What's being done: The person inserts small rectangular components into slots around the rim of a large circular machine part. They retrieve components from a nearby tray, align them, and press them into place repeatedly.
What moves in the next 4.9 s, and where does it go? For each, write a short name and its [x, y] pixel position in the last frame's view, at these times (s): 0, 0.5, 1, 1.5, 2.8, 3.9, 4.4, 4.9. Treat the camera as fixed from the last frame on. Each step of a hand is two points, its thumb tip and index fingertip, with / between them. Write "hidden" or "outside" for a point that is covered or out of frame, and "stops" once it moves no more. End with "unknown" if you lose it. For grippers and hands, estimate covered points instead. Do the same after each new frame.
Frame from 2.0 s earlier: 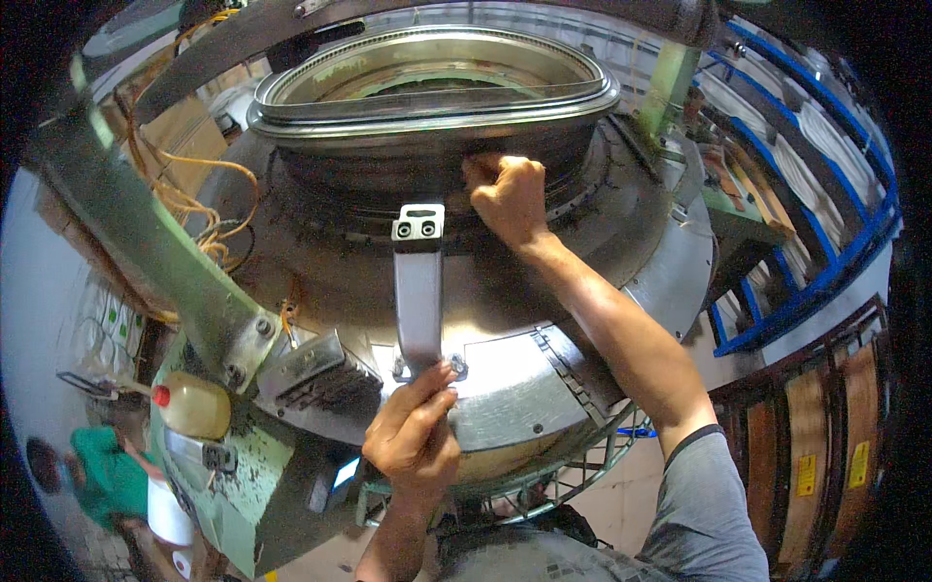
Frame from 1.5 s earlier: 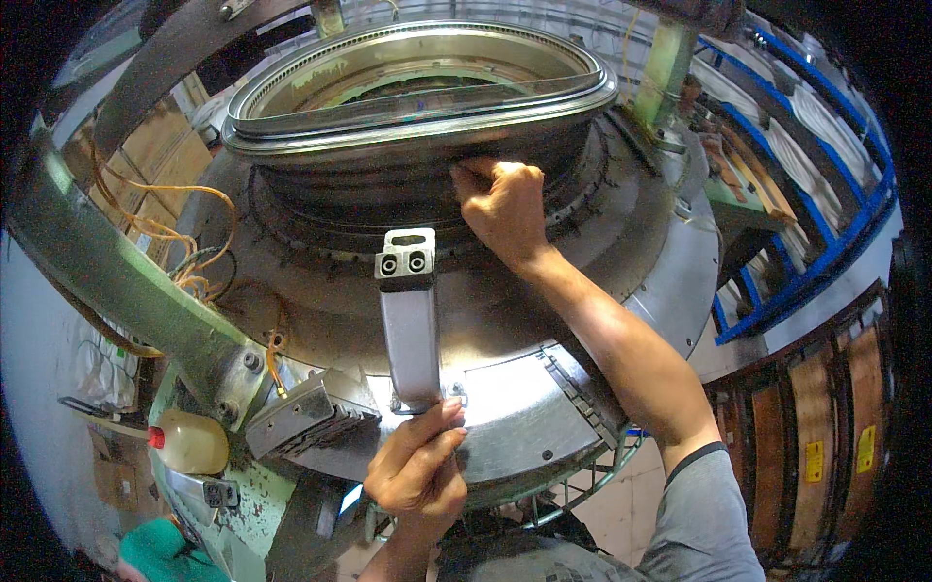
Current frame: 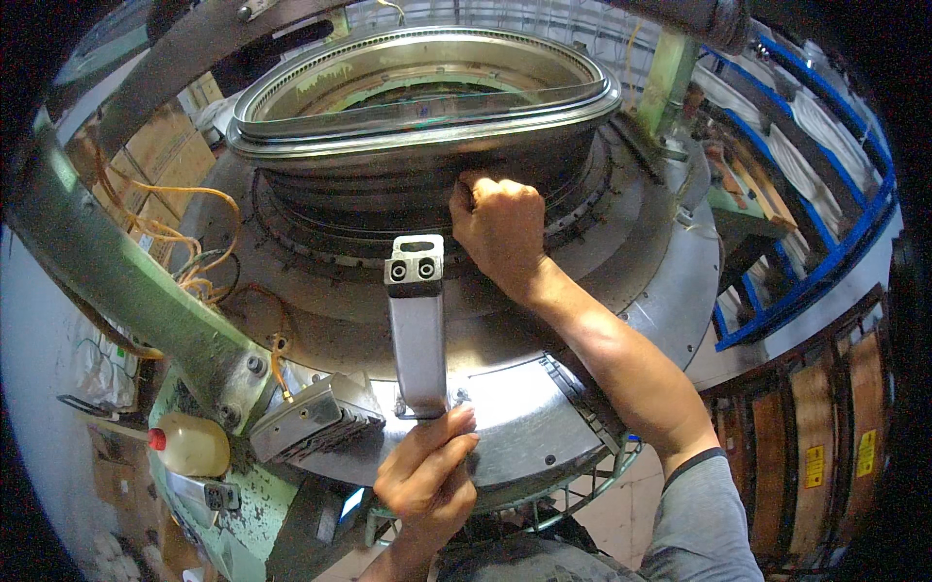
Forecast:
single thin metal needle: hidden hidden hidden hidden [573, 428] [556, 415] [519, 291] hidden
left hand: [449, 459]/[464, 439] [454, 453]/[468, 433] [451, 447]/[468, 427] [508, 427]/[484, 385] [551, 405]/[521, 347] [548, 413]/[524, 350] [506, 419]/[472, 380] [495, 418]/[479, 395]
right hand: [458, 193]/[470, 197] [458, 201]/[462, 202] [446, 218]/[461, 213] [570, 453]/[563, 443] [584, 452]/[580, 446] [571, 466]/[577, 455] [530, 312]/[540, 306] [491, 262]/[489, 260]

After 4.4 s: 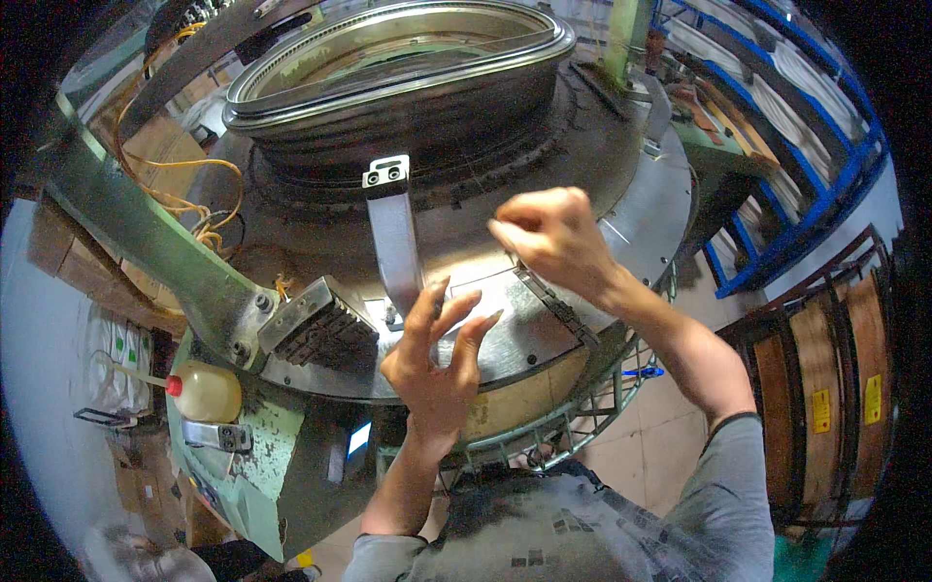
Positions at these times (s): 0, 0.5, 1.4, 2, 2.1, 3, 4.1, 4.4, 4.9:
bunch of flat metal knitting needles: [553, 306] [553, 306] [553, 306] [553, 306] [553, 306] [553, 306] [524, 290] [553, 311] [572, 396]
left hand: [482, 315]/[442, 269] [476, 323]/[458, 299] [481, 323]/[465, 299] [480, 323]/[466, 304] [481, 323]/[467, 304] [504, 332]/[505, 313] [553, 319]/[527, 274] [553, 356]/[558, 322] [576, 425]/[572, 399]
right hand: [496, 222]/[506, 220] [465, 195]/[464, 194] [457, 184]/[459, 185] [430, 130]/[429, 140] [432, 127]/[425, 132] [595, 242]/[595, 241] [583, 344]/[592, 316] [577, 325]/[596, 270] [566, 379]/[568, 344]

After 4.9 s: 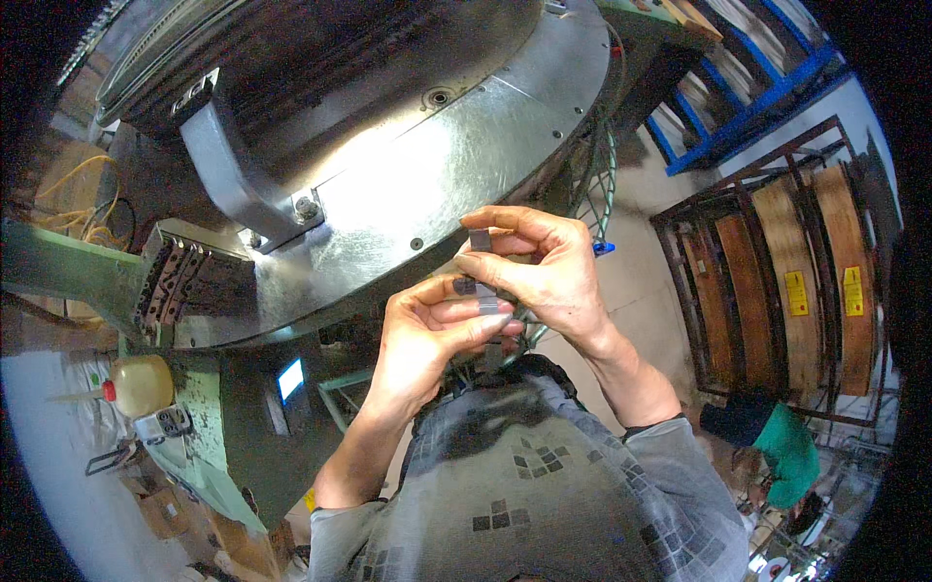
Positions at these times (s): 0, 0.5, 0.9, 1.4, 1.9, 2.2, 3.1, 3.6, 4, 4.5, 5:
bunch of flat metal knitting needles: [485, 284] [516, 318] [525, 327] [517, 329] [508, 320] [503, 318] [438, 336] [471, 350] [527, 367] [616, 362] [666, 349]
left hand: [497, 319]/[489, 288] [515, 342]/[510, 319] [512, 350]/[514, 326] [508, 351]/[511, 331] [497, 345]/[499, 317] [493, 342]/[493, 317] [454, 358]/[437, 317] [489, 381]/[478, 345] [533, 403]/[530, 364] [620, 397]/[615, 357] [670, 372]/[657, 336]
right hand: [469, 264]/[464, 221] [504, 272]/[505, 276] [504, 295]/[506, 295] [503, 300]/[508, 302] [519, 291]/[516, 289] [525, 276]/[510, 283] [420, 309]/[416, 308] [467, 327]/[459, 321] [572, 316]/[564, 297] [611, 338]/[600, 329] [659, 320]/[645, 313]

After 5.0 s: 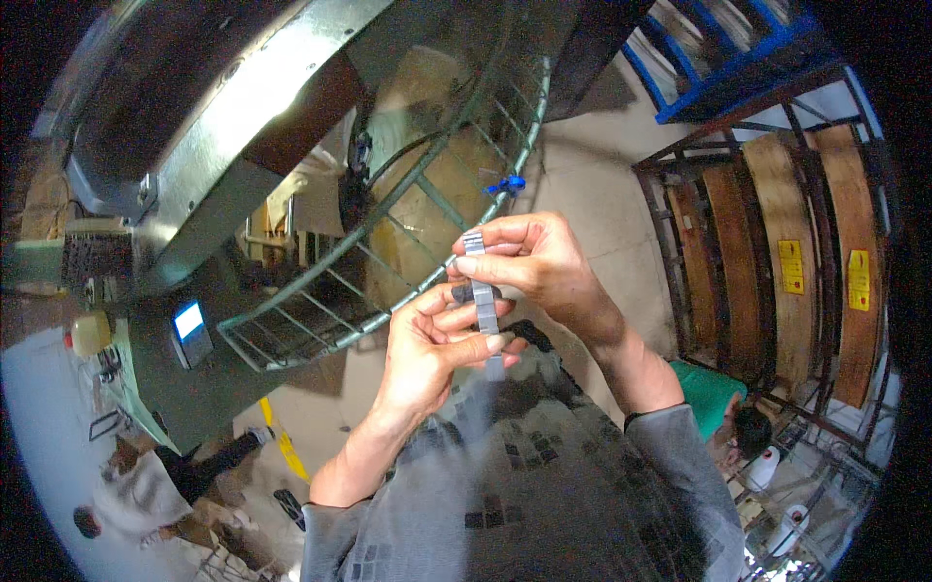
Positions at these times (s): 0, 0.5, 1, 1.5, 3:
bunch of flat metal knitting needles: [485, 304] [446, 272] [236, 148] [184, 44] [179, 32]
left hand: [496, 337]/[489, 286] [454, 297]/[444, 257] [234, 163]/[202, 134] [182, 44]/[175, 44] [167, 65]/[169, 55]
right hand: [463, 263]/[458, 254] [488, 207]/[475, 203] [296, 181]/[283, 126] [218, 52]/[222, 51] [210, 45]/[213, 49]

